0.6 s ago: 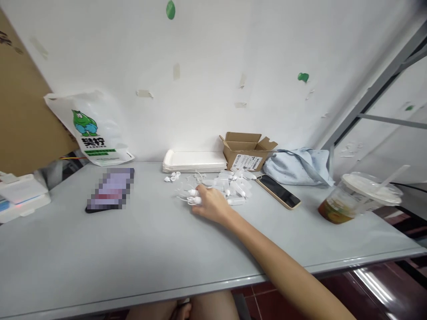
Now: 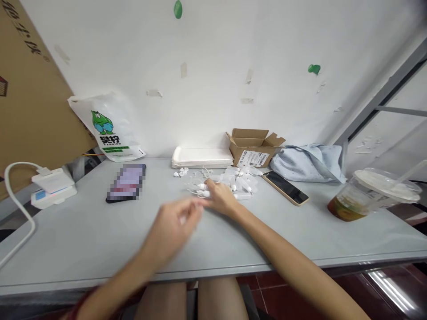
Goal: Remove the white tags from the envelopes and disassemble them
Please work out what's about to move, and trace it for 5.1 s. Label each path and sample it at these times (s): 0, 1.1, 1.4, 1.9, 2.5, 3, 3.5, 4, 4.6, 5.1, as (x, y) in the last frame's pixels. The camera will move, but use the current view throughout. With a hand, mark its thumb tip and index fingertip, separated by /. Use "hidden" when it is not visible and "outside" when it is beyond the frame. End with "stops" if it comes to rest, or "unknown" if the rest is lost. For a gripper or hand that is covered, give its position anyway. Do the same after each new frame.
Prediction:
handful of white tag caps: hidden hidden hidden hidden (186, 182) (193, 192) stops
left hand: (210, 292)/(210, 278) (204, 183)/(200, 193) (206, 186)/(195, 197) (201, 181)/(191, 192) (199, 184)/(199, 184) (202, 194)/(202, 194) (204, 195)/(200, 199) (204, 192)/(202, 191) (204, 189)/(197, 199) (203, 189)/(192, 200)
right hand: (204, 200)/(205, 188) (209, 195)/(206, 185) (212, 193)/(207, 186) (211, 194)/(206, 186) (208, 193)/(207, 183) stops

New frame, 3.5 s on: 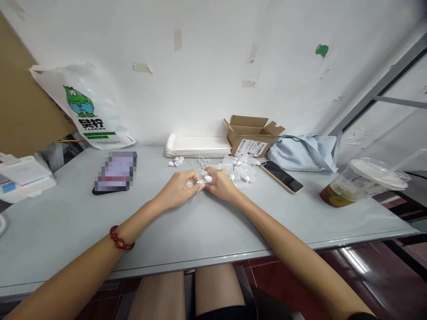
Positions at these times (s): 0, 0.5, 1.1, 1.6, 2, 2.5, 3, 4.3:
handful of white tag caps: (190, 183) (191, 181) (190, 182) (189, 180) (178, 174) (193, 188) (188, 185) (189, 183)
left hand: (203, 184)/(198, 188) (203, 181)/(201, 180) (203, 179)/(196, 189) (201, 179)/(190, 190) (190, 161)/(192, 170) (205, 187)/(205, 186) (204, 184)/(203, 189) (202, 180)/(200, 189)

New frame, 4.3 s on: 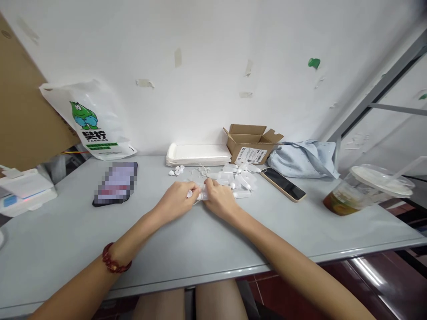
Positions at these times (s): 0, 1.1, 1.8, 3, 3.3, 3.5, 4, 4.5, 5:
bunch of small translucent plastic tags: (203, 193) (204, 188) (202, 192) (216, 180) (215, 180) (216, 180) (214, 180) (215, 181) (209, 185)
handful of white tag caps: (189, 193) (163, 177) (177, 171) stops
white tag strings: hidden hidden hidden hidden hidden hidden hidden (202, 172) (194, 178)
left hand: (202, 190)/(201, 199) (167, 165)/(174, 169) (155, 156)/(165, 156) (157, 158)/(163, 159) (157, 158)/(162, 160) (156, 159)/(163, 160) (156, 159)/(161, 162) (158, 163)/(161, 165) (198, 178)/(202, 180)

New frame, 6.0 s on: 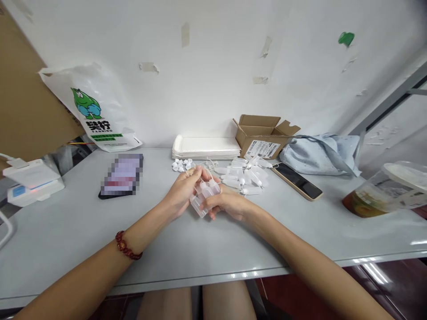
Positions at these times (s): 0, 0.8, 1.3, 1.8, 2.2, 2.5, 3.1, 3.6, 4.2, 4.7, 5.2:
bunch of small translucent plastic tags: (205, 195) (206, 192) (207, 193) (206, 199) (209, 206) (209, 203) (212, 199) (212, 201) (222, 180) (238, 159) (240, 163)
white tag strings: (199, 175) (190, 168) (179, 183) (187, 175) (175, 167) (202, 158) (210, 166) stops
left hand: (207, 165)/(206, 180) (191, 154)/(201, 164) (190, 159)/(191, 166) (208, 174)/(200, 186) (186, 157)/(177, 167) (203, 157)/(203, 161) (210, 170)/(213, 170) (208, 175)/(206, 183) (207, 178)/(209, 180) (226, 188)/(228, 160) (234, 185)/(234, 156)
right hand: (201, 209)/(200, 198) (204, 208)/(210, 209) (204, 208)/(211, 206) (206, 212)/(210, 210) (210, 221)/(214, 217) (209, 219)/(213, 214) (212, 215)/(217, 210) (212, 217)/(218, 211) (219, 191)/(221, 190) (238, 164)/(239, 157) (232, 161)/(243, 149)

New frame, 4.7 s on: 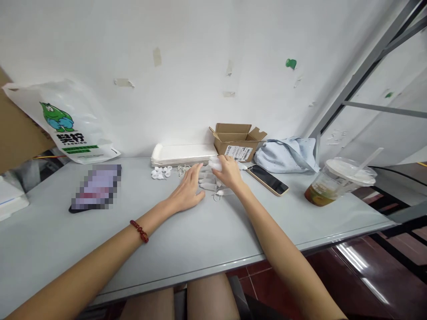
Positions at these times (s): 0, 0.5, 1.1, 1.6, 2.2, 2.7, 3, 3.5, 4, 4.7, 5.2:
bunch of translucent tags with white caps: hidden hidden (226, 189) (226, 189) (226, 189) (221, 192) (221, 194) (224, 203) (220, 191) (225, 171) (232, 169)
left hand: (203, 191)/(203, 164) (211, 187)/(210, 161) (211, 187)/(212, 167) (211, 188)/(212, 168) (212, 188)/(213, 168) (211, 183)/(211, 172) stops
right hand: (214, 168)/(216, 161) (208, 165)/(219, 154) (230, 164)/(226, 163) (229, 182)/(227, 175) (237, 185)/(239, 183) (233, 202)/(229, 195) (212, 204)/(224, 192) (239, 203)/(231, 201) (226, 183)/(218, 186) (226, 176)/(229, 173) (231, 178)/(235, 174)

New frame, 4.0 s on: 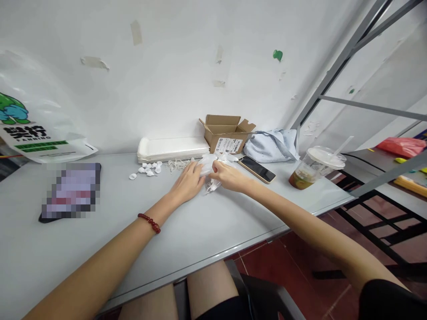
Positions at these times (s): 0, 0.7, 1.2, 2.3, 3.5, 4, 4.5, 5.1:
bunch of translucent tags with white caps: (214, 183) (218, 163) (224, 161) (235, 166) (195, 172) (182, 173) (181, 181) (181, 182)
left hand: (203, 176)/(203, 166) (204, 176)/(204, 166) (204, 178)/(203, 166) (212, 187)/(206, 162) (186, 172)/(182, 182) (175, 177)/(177, 178) (169, 175)/(170, 185) (173, 176)/(178, 173)
right hand: (219, 175)/(212, 178) (219, 169)/(221, 165) (224, 170)/(228, 166) (237, 173)/(239, 170) (186, 180)/(191, 176) (177, 182)/(178, 170) (172, 187)/(177, 175) (179, 183)/(179, 181)

